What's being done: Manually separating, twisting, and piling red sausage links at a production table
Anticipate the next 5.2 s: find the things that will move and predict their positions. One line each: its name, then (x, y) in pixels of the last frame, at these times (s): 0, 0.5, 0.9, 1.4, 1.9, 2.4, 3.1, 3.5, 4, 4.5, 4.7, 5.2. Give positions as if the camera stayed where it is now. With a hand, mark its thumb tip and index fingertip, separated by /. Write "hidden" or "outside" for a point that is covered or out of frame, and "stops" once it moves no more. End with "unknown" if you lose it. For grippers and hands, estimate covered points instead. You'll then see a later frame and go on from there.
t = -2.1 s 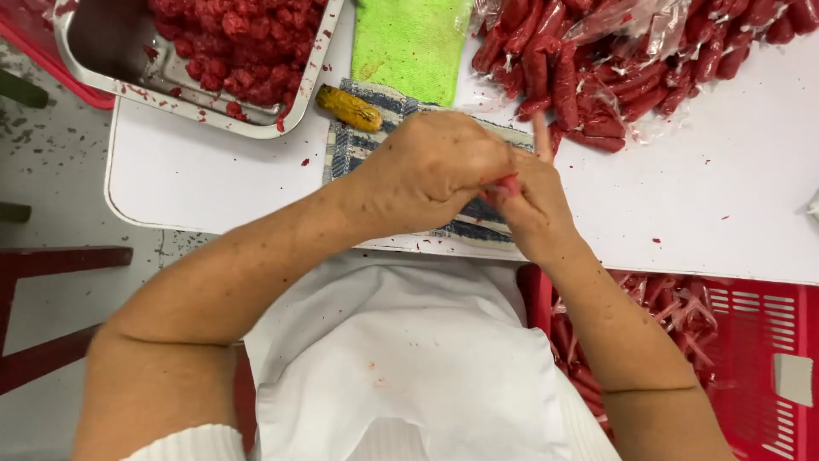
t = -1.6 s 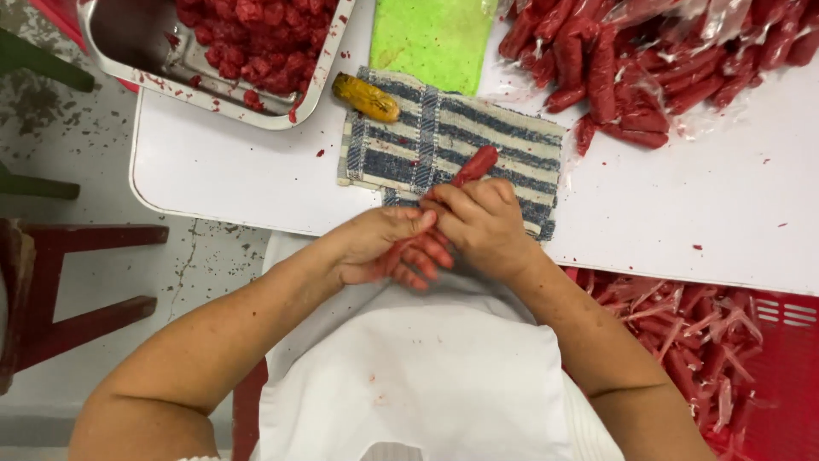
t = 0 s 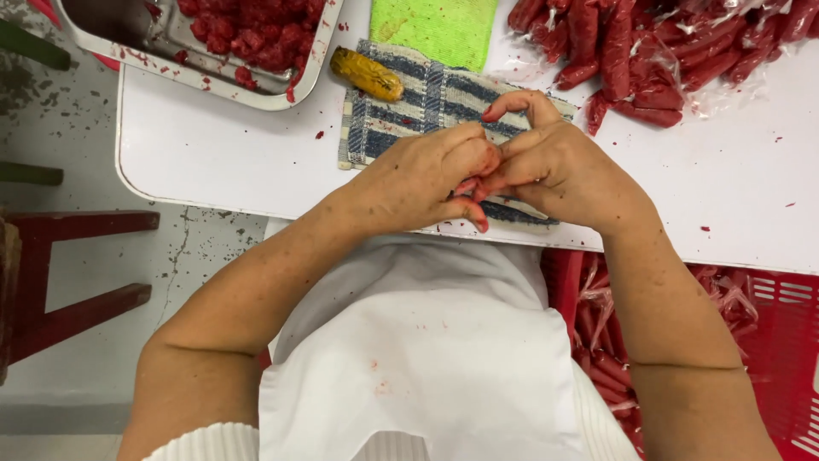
red sausage in clear casing: (471, 187) (488, 154) (505, 138) (506, 146) (488, 168) (587, 252) hidden hidden hidden hidden hidden hidden
red sausage in clear casing: hidden hidden hidden hidden hidden hidden (687, 75) (501, 128) (459, 149) (423, 166) (377, 192) (286, 230)
left hand: (489, 230)/(481, 172) (482, 172)/(463, 159) (496, 179)/(504, 138) (505, 138)/(513, 136) (441, 72)/(460, 22) (601, 190)/(590, 204) (746, 10)/outside (521, 147)/(497, 128) (458, 157)/(445, 158) (446, 177)/(450, 153) (405, 211)/(362, 214) (320, 260)/(310, 257)
right hand: (485, 190)/(470, 193) (481, 160)/(489, 153) (502, 142)/(500, 135) (498, 150)/(505, 121) (500, 115)/(482, 141) (588, 244)/(572, 266) (751, 26)/(724, 9) (647, 52)/(590, 11) (495, 132)/(491, 126) (427, 142)/(442, 148) (460, 130)/(479, 130) outside

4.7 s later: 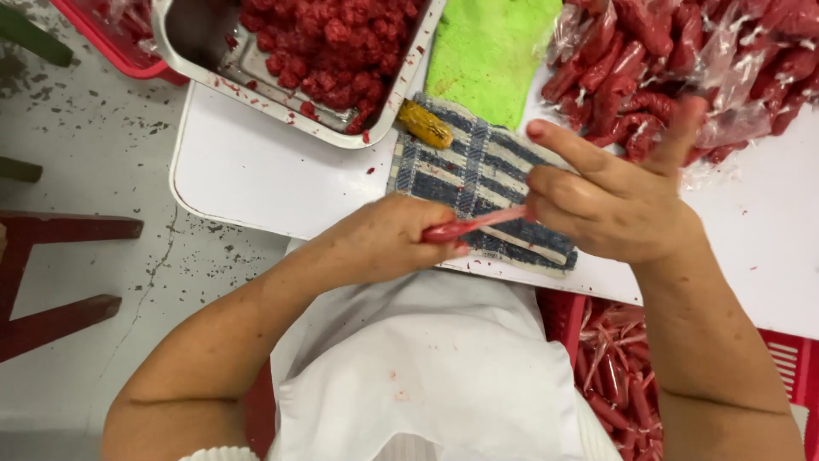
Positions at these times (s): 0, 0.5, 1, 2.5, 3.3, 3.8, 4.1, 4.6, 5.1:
red sausage in clear casing: (443, 232) (360, 260) (511, 203) (498, 199) (529, 229) (539, 209) (550, 203) (617, 347) hidden
red sausage in clear casing: hidden hidden hidden (652, 149) (652, 149) (652, 149) (652, 149) (652, 149) (736, 123)
left hand: (465, 252)/(426, 250) (390, 291)/(381, 287) (518, 232)/(514, 142) (532, 217)/(542, 229) (524, 277)/(534, 220) (536, 240)/(535, 204) (555, 202)/(559, 205) (631, 164)/(642, 165) (743, 127)/(723, 126)
right hand: (526, 187)/(540, 189) (444, 39)/outside (514, 204)/(492, 222) (546, 208)/(546, 199) (542, 231)/(531, 237) (550, 208)/(556, 200) (543, 213)/(566, 187) (630, 360)/(609, 338) (625, 288)/(616, 255)

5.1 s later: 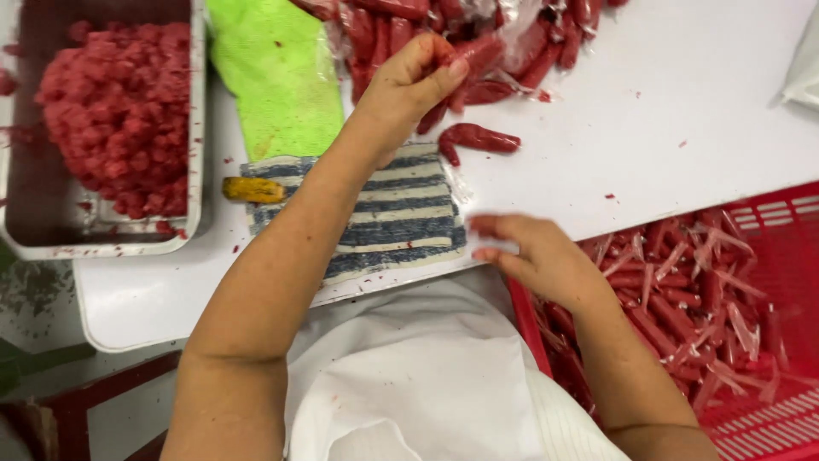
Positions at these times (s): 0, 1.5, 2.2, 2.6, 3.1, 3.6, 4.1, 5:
red sausage in clear casing: (468, 61) (346, 227) (336, 255) (333, 203) (351, 201) (312, 225) (318, 300) (293, 230)
left hand: (465, 65)/(452, 73) (327, 153)/(328, 163) (313, 151)/(352, 138) (335, 212)/(323, 183) (329, 182)/(325, 168) (166, 291)/(217, 237) (311, 325)/(311, 332) (302, 244)/(317, 261)
right hand: (479, 254)/(471, 223) (374, 212)/(367, 221) (368, 215)/(366, 228) (337, 186)/(336, 197) (365, 191)/(351, 194) (325, 236)/(336, 244) (340, 322)/(342, 333) (320, 252)/(316, 255)

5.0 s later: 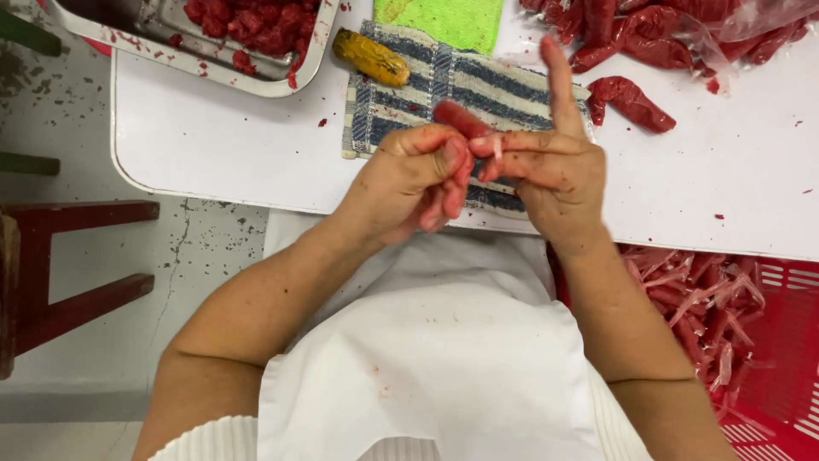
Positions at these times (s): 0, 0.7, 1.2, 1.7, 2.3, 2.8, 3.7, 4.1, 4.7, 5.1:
red sausage in clear casing: (461, 122) (480, 134) (497, 145) (472, 178) hidden hidden hidden hidden hidden hidden
bent red sausage in clear casing: (632, 101) (632, 101) (632, 101) (632, 101) (618, 89) (614, 127) (456, 184) (421, 202) (341, 173) (459, 128)
left hand: (470, 143)/(472, 170) (494, 167)/(465, 141) (477, 126)/(491, 122) (481, 172)/(472, 183) (554, 175)/(586, 162) (598, 145)/(607, 62) (458, 219)/(476, 174) (420, 224)/(375, 223) (344, 179)/(349, 159) (427, 128)/(439, 60)
right hand: (494, 162)/(484, 163) (496, 157)/(478, 138) (459, 139)/(498, 99) (488, 199)/(463, 175) (667, 141)/(647, 96) (704, 89)/(711, 46) (484, 156)/(515, 187) (488, 174)/(510, 156) (303, 75)/(263, 0) (441, 106)/(436, 115)

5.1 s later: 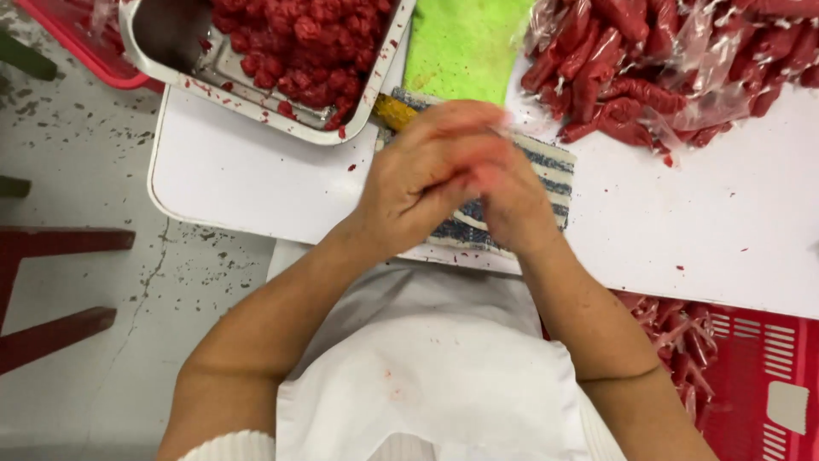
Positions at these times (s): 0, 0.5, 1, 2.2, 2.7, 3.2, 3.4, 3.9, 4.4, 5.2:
bent red sausage in clear casing: (481, 179) (509, 199) (521, 212) (454, 202) (483, 165) (509, 187) (515, 175) (528, 190) (516, 239) hidden
red sausage in clear casing: (599, 117) (599, 117) (599, 117) (599, 117) (599, 117) (599, 117) (599, 117) (599, 117) (599, 117) (597, 202)
left hand: (486, 180)/(497, 130) (521, 143)/(522, 118) (538, 195)/(536, 203) (500, 220)/(504, 232) (490, 199)/(490, 219) (526, 238)/(526, 180) (537, 207)/(515, 179) (531, 186)/(533, 172) (569, 199)/(564, 203) (610, 219)/(604, 211)
right hand: (473, 162)/(466, 168) (522, 202)/(524, 214) (529, 203)/(497, 207) (519, 203)/(518, 200) (503, 208)/(503, 217) (523, 206)/(517, 196) (536, 198)/(526, 177) (505, 183)/(553, 152) (548, 243)/(521, 236) (706, 190)/(693, 153)

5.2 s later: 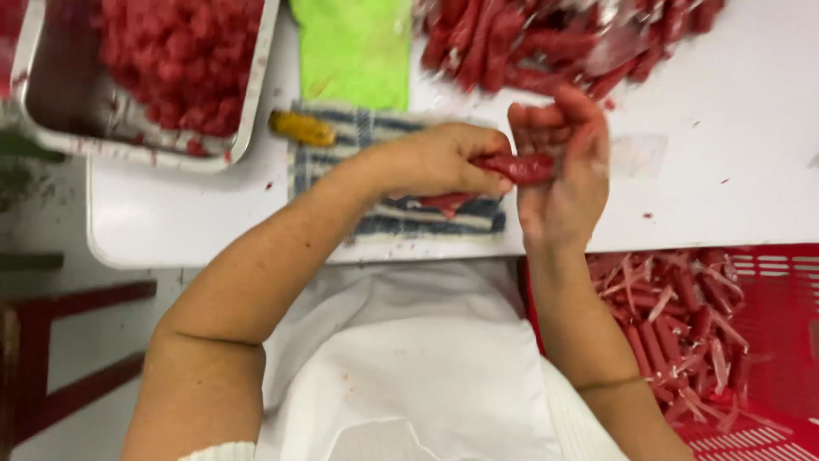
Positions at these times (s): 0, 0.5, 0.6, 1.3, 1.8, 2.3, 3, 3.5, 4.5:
red sausage in clear casing: (493, 169) (400, 193) (409, 186) (340, 248) (288, 245) (224, 246) (352, 159) (403, 185) (384, 253)
left hand: (505, 184)/(500, 177) (425, 205)/(420, 176) (412, 203)/(399, 202) (349, 269)/(314, 272) (271, 254)/(259, 268) (222, 243)/(235, 266) (293, 106)/(324, 130) (243, 167)/(273, 149) (356, 261)/(369, 271)
right hand: (585, 133)/(569, 96) (485, 128)/(447, 133) (459, 167)/(479, 96) (366, 221)/(405, 209) (347, 229)/(350, 166) (223, 105)/(146, 71) (382, 162)/(379, 172) (387, 186)/(394, 195) (397, 279)/(390, 288)

